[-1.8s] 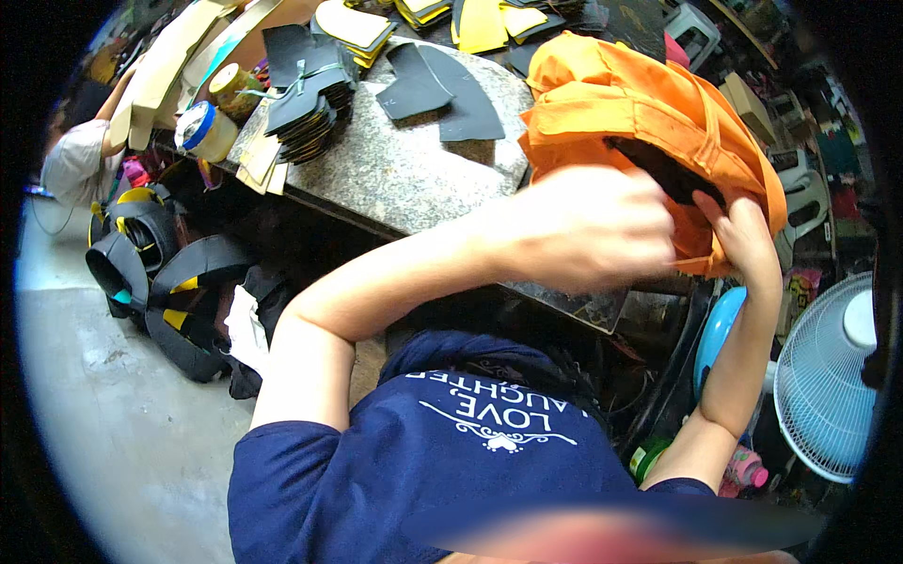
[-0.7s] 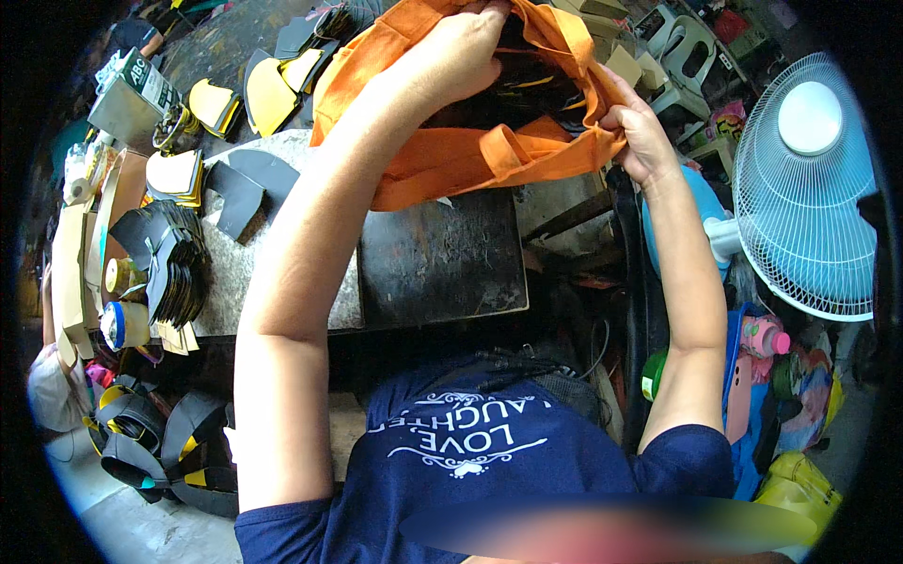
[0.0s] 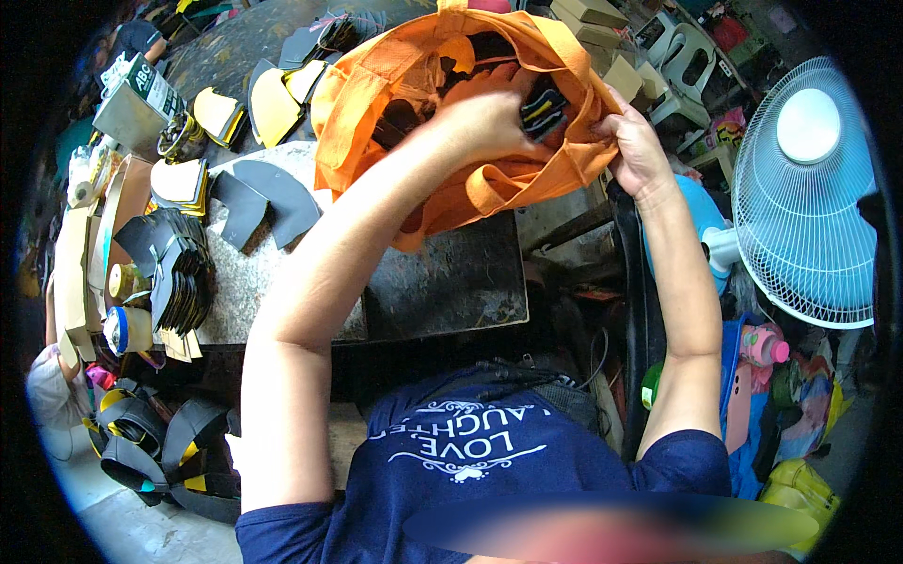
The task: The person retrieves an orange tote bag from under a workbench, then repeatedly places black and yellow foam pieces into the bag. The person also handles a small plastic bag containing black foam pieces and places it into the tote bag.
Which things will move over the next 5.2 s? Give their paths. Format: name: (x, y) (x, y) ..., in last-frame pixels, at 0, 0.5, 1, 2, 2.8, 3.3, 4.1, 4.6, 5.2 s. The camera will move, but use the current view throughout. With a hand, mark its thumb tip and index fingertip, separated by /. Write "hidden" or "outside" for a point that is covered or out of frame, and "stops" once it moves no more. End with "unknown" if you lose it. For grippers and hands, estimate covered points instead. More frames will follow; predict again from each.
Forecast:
orange tote bag: (459, 120) (468, 121) (467, 139) (448, 149) (474, 147) (472, 150) (488, 152) (484, 151) (491, 159)
loose stack of black foam pieces: (542, 109) (523, 105) (523, 105) (502, 239) (252, 174) (264, 158) (254, 182) stops
left hand: (543, 153)/(536, 74) (538, 127)/(523, 102) (527, 124)/(519, 76) (485, 267)/(537, 260) (265, 194)/(275, 135) (268, 185)/(276, 128) (416, 102)/(415, 82) (418, 112)/(434, 87) (430, 124)/(460, 97)
right hand: (595, 124)/(579, 81) (613, 130)/(600, 89) (604, 138)/(584, 95) (529, 100)/(502, 76) (531, 122)/(504, 100) (529, 127)/(503, 104) (571, 130)/(555, 87) (539, 150)/(507, 86) (550, 113)/(540, 71)

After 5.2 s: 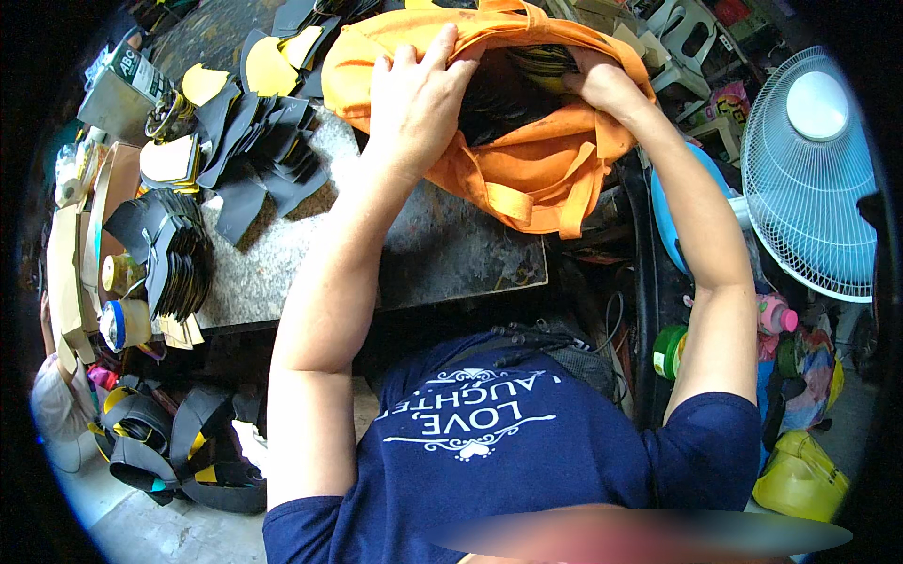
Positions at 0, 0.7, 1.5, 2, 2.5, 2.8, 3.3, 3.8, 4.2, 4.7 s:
orange tote bag: (501, 120) (507, 150) (436, 98) (509, 122) (504, 92) (487, 90) (470, 94) (456, 115) (457, 115) (456, 125)
black and yellow foam bundle tied with pink string: (543, 68) (580, 47) (195, 125) (208, 166) stops
small plastic bag of black pieces: hidden hidden hidden hidden (376, 76) (376, 76) (376, 76) (366, 89) (358, 92) (349, 96)
left hand: (439, 83)/(469, 56) (442, 77)/(444, 37) (211, 151)/(188, 134) (424, 111)/(397, 47) (361, 95)/(359, 54) (345, 96)/(340, 53) (323, 109)/(315, 66) (310, 170)/(300, 83) (302, 169)/(291, 78) (294, 162)/(288, 71)
right hand: (559, 75)/(548, 33) (622, 74)/(613, 31) (452, 160)/(405, 156) (545, 62)/(525, 38) (562, 47)/(538, 12) (468, 72)/(449, 45) (427, 59)/(416, 28) (390, 69)/(374, 56) (359, 122)/(349, 102) (376, 91)/(350, 75)

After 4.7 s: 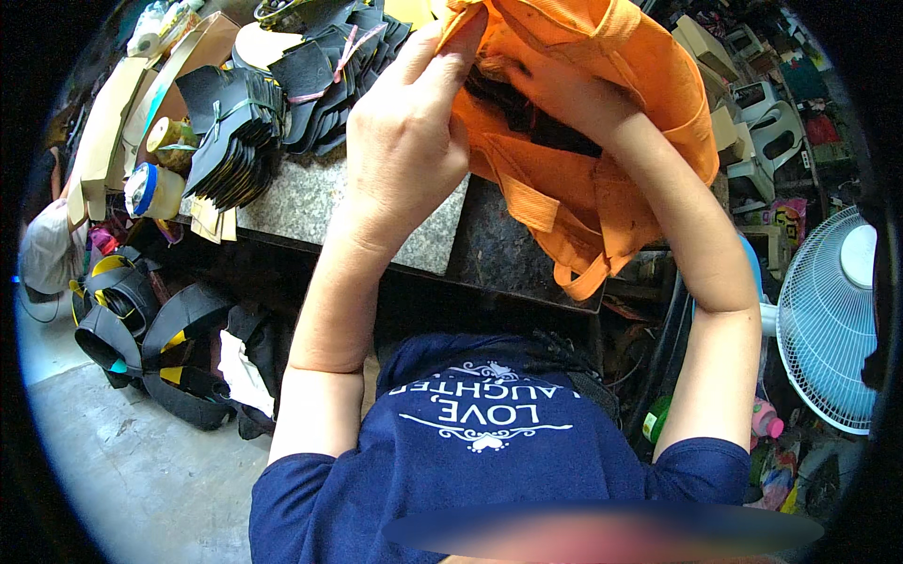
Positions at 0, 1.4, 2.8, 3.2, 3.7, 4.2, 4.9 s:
orange tote bag: (586, 141) (615, 114) (594, 166) (589, 167) (589, 153) (573, 144) (553, 144)
small plastic bag of black pieces: (497, 68) (560, 53) (669, 17) (615, 43) outside outside outside
left hand: (434, 101)/(483, 15) (461, 57)/(490, 12) (539, 169)/(574, 157) (534, 153)/(568, 139) (540, 166)/(569, 149) (549, 179)/(564, 160) (550, 181)/(565, 163)
right hand: (511, 74)/(494, 48) (596, 74)/(586, 17) (740, 32)/(716, 17) (659, 42)/(647, 35) outside (588, 12)/(590, 7) outside

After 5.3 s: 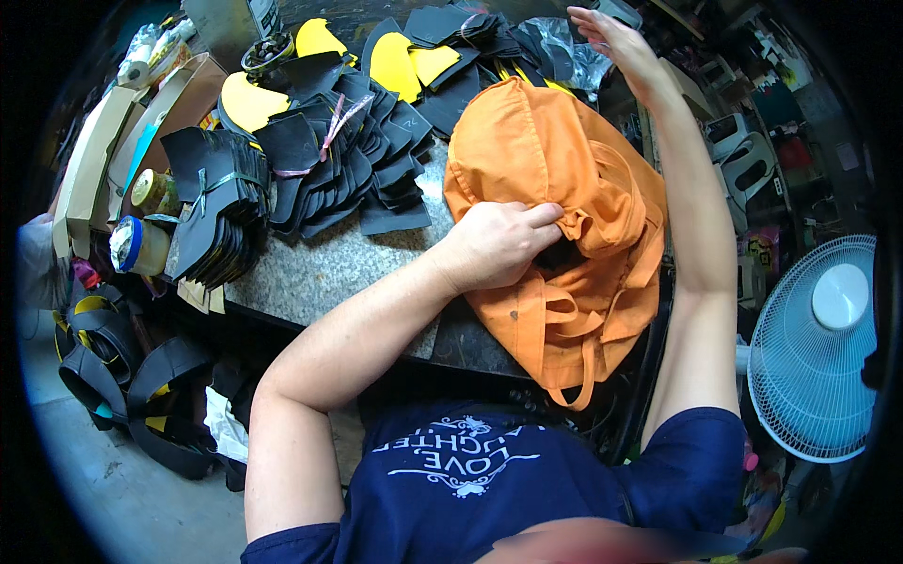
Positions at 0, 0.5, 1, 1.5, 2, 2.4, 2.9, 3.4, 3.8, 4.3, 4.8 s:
orange tote bag: (557, 233) (587, 249) (601, 257) (590, 232) (586, 219) (568, 211) (571, 207) (572, 209) (583, 228) (576, 229) (562, 227)
thick stack of black and yellow foam soles: hidden hidden hidden hidden (586, 199) (559, 179) (565, 183) (571, 188) (616, 217) (602, 245) (609, 284)
left hand: (526, 253)/(544, 237) (486, 192)/(512, 154) (446, 230)/(507, 146) (497, 247)/(542, 202) (522, 191)/(526, 145) (529, 176)/(507, 119) (544, 162)/(516, 138) (526, 143)/(515, 100) (517, 166)/(534, 137) (515, 183)/(525, 149) (496, 173)/(494, 145)
right hand: (594, 18)/(573, 16) (620, 214)/(626, 176) (638, 193)/(637, 170) (575, 159)/(575, 132) (605, 126)/(601, 119) (577, 119)/(568, 119) (538, 114)/(535, 92) (542, 129)/(544, 95) (596, 143)/(596, 112) (611, 211)/(597, 206) (619, 283)/(622, 210)

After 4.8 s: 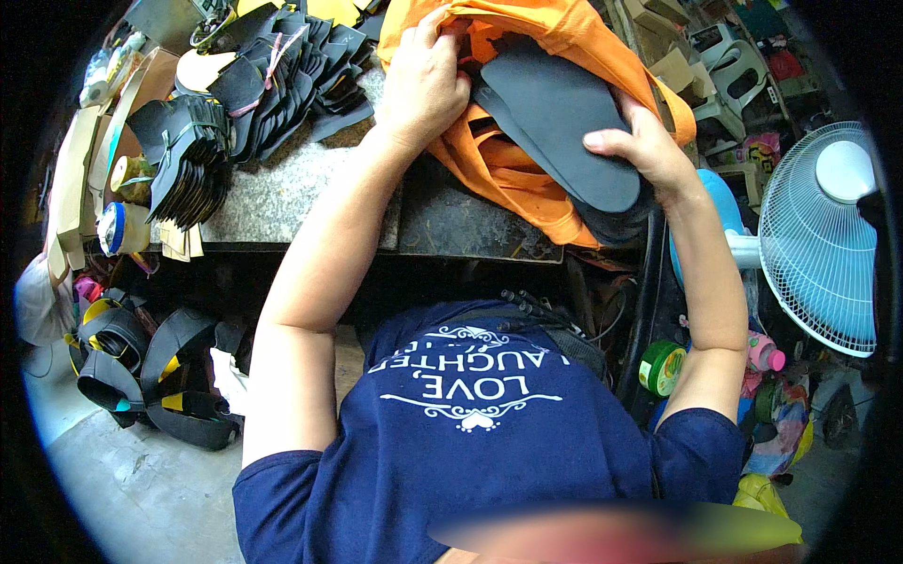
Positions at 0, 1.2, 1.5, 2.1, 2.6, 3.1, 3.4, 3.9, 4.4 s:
orange tote bag: (522, 106) (503, 101) (503, 101) (503, 101) (501, 120) (503, 123) (567, 114) (548, 110) (560, 127)
thick stack of black and yellow foam soles: (564, 130) (474, 152) (511, 129) (535, 151) (309, 158) (286, 175) stops
left hand: (443, 67)/(437, 42) (453, 154)/(431, 42) (489, 104)/(457, 37) (495, 173)/(515, 111) (289, 181)/(280, 151) (339, 144)/(304, 92) (486, 34)/outside (461, 59)/(462, 55) (477, 74)/(482, 66)
right hand: (586, 142)/(582, 79) (527, 174)/(493, 90) (545, 154)/(558, 87) (546, 164)/(537, 108) (543, 155)/(523, 94) (621, 55)/(601, 26) (684, 34)/outside (546, 73)/(540, 42) (556, 106)/(555, 79)

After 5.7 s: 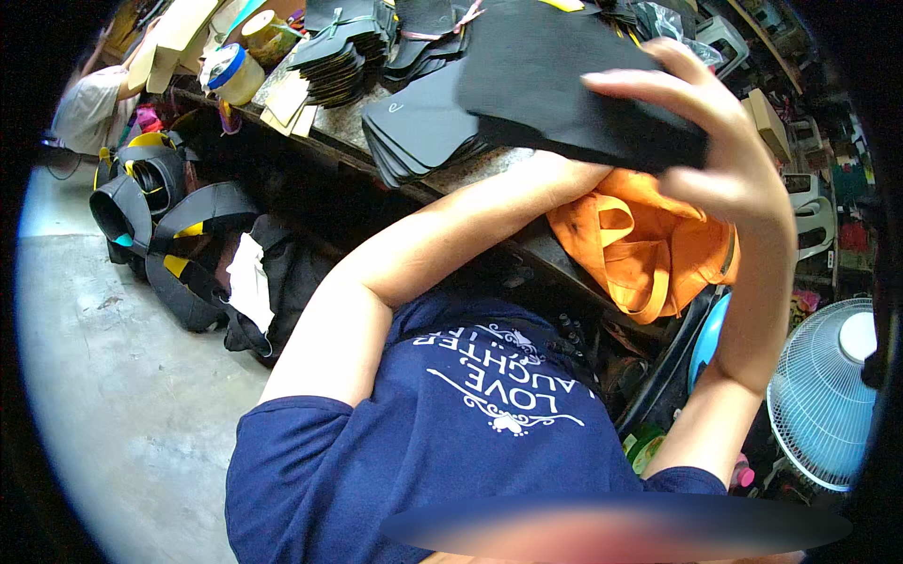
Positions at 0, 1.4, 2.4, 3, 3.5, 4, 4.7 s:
orange tote bag: (642, 226) (646, 186) (685, 206) (709, 195) (680, 183) (696, 197) (632, 158)
stack of black foam soles: (578, 87) (459, 78) stops
left hand: (616, 150)/(614, 145) (585, 127)/(618, 85) (614, 130)/(652, 88) (607, 108)/(636, 57) (655, 172)/(688, 151) (615, 149)/(648, 127) (545, 230)/(577, 201)
right hand: (688, 195)/(618, 88) (597, 135)/(604, 98) (698, 241)/(710, 187) (740, 259)/(743, 240) (624, 162)/(630, 122) (683, 204)/(683, 162) (551, 80)/(555, 41)

